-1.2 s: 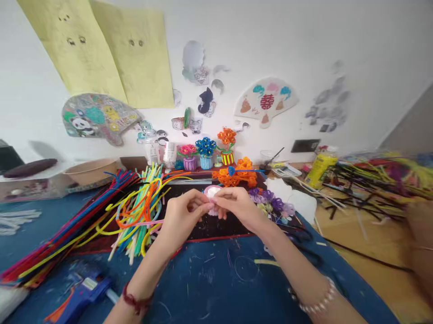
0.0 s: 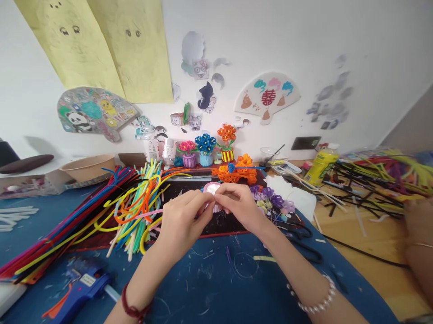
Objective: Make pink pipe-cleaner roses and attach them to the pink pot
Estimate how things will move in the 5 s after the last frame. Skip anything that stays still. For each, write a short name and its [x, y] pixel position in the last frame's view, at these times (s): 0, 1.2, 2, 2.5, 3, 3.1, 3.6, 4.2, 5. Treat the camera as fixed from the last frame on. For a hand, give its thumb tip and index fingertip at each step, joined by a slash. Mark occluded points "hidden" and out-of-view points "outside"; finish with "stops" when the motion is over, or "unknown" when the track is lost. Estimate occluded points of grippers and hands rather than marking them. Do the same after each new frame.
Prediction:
pink pipe cleaner: [213, 201] [213, 198] [203, 192] [201, 191] [211, 174] [204, 189] [194, 187] [194, 194] [191, 197]
left hand: [210, 204]/[213, 207] [210, 203]/[212, 203] [213, 199]/[213, 204] [206, 197]/[206, 206] [193, 211]/[198, 222] [192, 209]/[195, 219] [195, 190]/[193, 194] [200, 197]/[196, 206] [192, 190]/[194, 204]
right hand: [212, 195]/[217, 205] [214, 193]/[216, 197] [214, 190]/[217, 199] [209, 197]/[209, 211] [208, 207]/[193, 201] [205, 203]/[196, 201] [205, 183]/[197, 187] [200, 188]/[197, 198] [205, 188]/[197, 199]

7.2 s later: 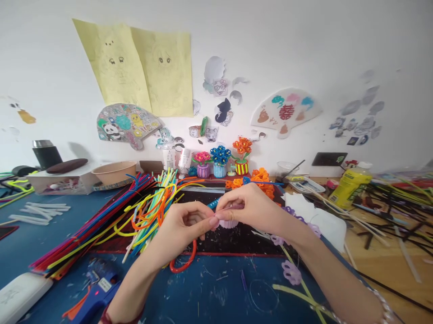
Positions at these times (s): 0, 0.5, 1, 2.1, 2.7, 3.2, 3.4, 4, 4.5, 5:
pink pipe cleaner: [216, 219] [216, 213] [214, 206] [219, 224] [213, 205] [210, 205] [205, 201] [222, 218] [218, 209] [206, 199]
left hand: [223, 221]/[218, 226] [220, 215]/[212, 224] [216, 207]/[209, 216] [223, 233]/[218, 249] [214, 207]/[211, 220] [204, 203]/[205, 209] [210, 204]/[209, 203] [218, 226]/[219, 227] [218, 216]/[216, 224] [210, 204]/[209, 208]
right hand: [215, 216]/[219, 222] [216, 210]/[219, 216] [209, 208]/[213, 212] [221, 216]/[219, 230] [220, 204]/[218, 212] [203, 208]/[206, 208] [205, 202]/[208, 204] [222, 219]/[224, 226] [223, 206]/[224, 218] [213, 196]/[208, 199]

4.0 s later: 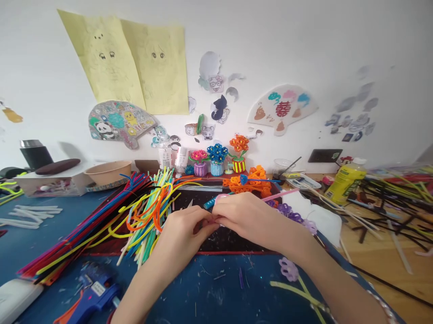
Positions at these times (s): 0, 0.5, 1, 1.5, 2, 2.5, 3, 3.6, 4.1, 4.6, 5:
pink pipe cleaner: [218, 218] [214, 208] [201, 199] [198, 201] [209, 214] [209, 207] [207, 202] [216, 214] [219, 227] [212, 213] [207, 207]
left hand: [215, 226]/[215, 227] [214, 215]/[213, 224] [205, 204]/[204, 207] [200, 203]/[198, 209] [209, 217]/[207, 221] [210, 212]/[207, 220] [210, 207]/[206, 213] [215, 213]/[215, 224] [220, 237]/[210, 249] [221, 219]/[210, 233] [215, 209]/[206, 223]
right hand: [218, 218]/[221, 226] [219, 205]/[220, 218] [208, 196]/[203, 198] [197, 200]/[200, 206] [212, 211]/[213, 223] [212, 206]/[208, 210] [206, 206]/[205, 209] [215, 220]/[218, 223] [219, 236]/[222, 238] [216, 211]/[219, 222] [206, 203]/[209, 212]

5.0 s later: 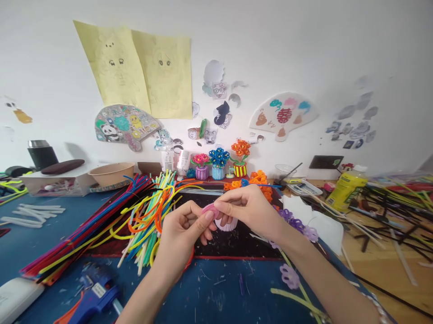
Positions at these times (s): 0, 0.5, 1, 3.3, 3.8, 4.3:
pink pipe cleaner: [210, 210] [207, 204] [212, 206] [239, 203] [258, 196] [261, 183]
right hand: [210, 206]/[212, 215] [209, 204]/[204, 206] [213, 210]/[215, 215] [234, 210]/[237, 214] [255, 206]/[259, 208] [262, 189]/[256, 190]

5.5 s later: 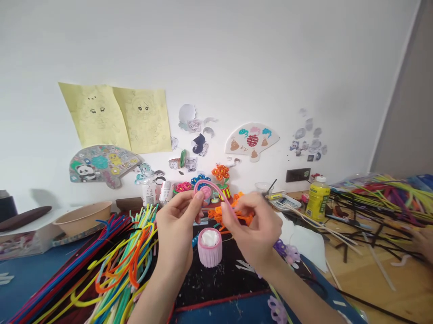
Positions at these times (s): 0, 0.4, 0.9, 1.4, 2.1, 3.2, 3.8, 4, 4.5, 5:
pink pipe cleaner: [206, 190] [212, 192] [214, 193] [213, 206] [212, 200] [211, 198] [211, 200] [211, 200] [210, 201] [214, 203]
left hand: [207, 194]/[202, 197] [214, 197]/[212, 200] [218, 200]/[217, 207] [220, 212]/[216, 216] [218, 207]/[215, 211] [222, 206]/[219, 209] [221, 210]/[217, 217] [225, 215]/[218, 217] [224, 210]/[217, 216] [221, 209]/[216, 212]
right hand: [223, 201]/[233, 213] [212, 198]/[211, 198] [215, 196]/[216, 200] [216, 213]/[216, 218] [213, 209]/[213, 212] [213, 203]/[218, 205] [216, 207]/[218, 207] [216, 207]/[217, 207] [213, 204]/[215, 206] [212, 209]/[214, 213]

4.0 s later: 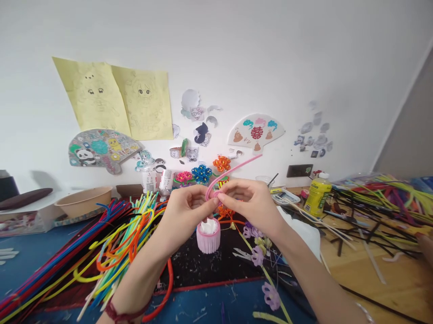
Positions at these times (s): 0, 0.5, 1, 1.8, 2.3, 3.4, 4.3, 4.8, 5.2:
pink pipe cleaner: [213, 189] [212, 190] [216, 192] [218, 198] [198, 190] [202, 189] [207, 186] stops
left hand: [227, 204]/[220, 206] [226, 199]/[219, 205] [223, 198]/[218, 201] [224, 206]/[219, 210] [208, 193]/[200, 200] [207, 192]/[205, 197] [209, 191]/[204, 197] [208, 193]/[204, 203] [205, 189]/[201, 199]
right hand: [218, 196]/[219, 196] [215, 193]/[216, 195] [214, 198]/[215, 202] [213, 211]/[218, 214] [199, 195]/[202, 199] [198, 190]/[203, 195] [199, 187]/[209, 196] [203, 184]/[205, 191] [205, 182]/[204, 186]

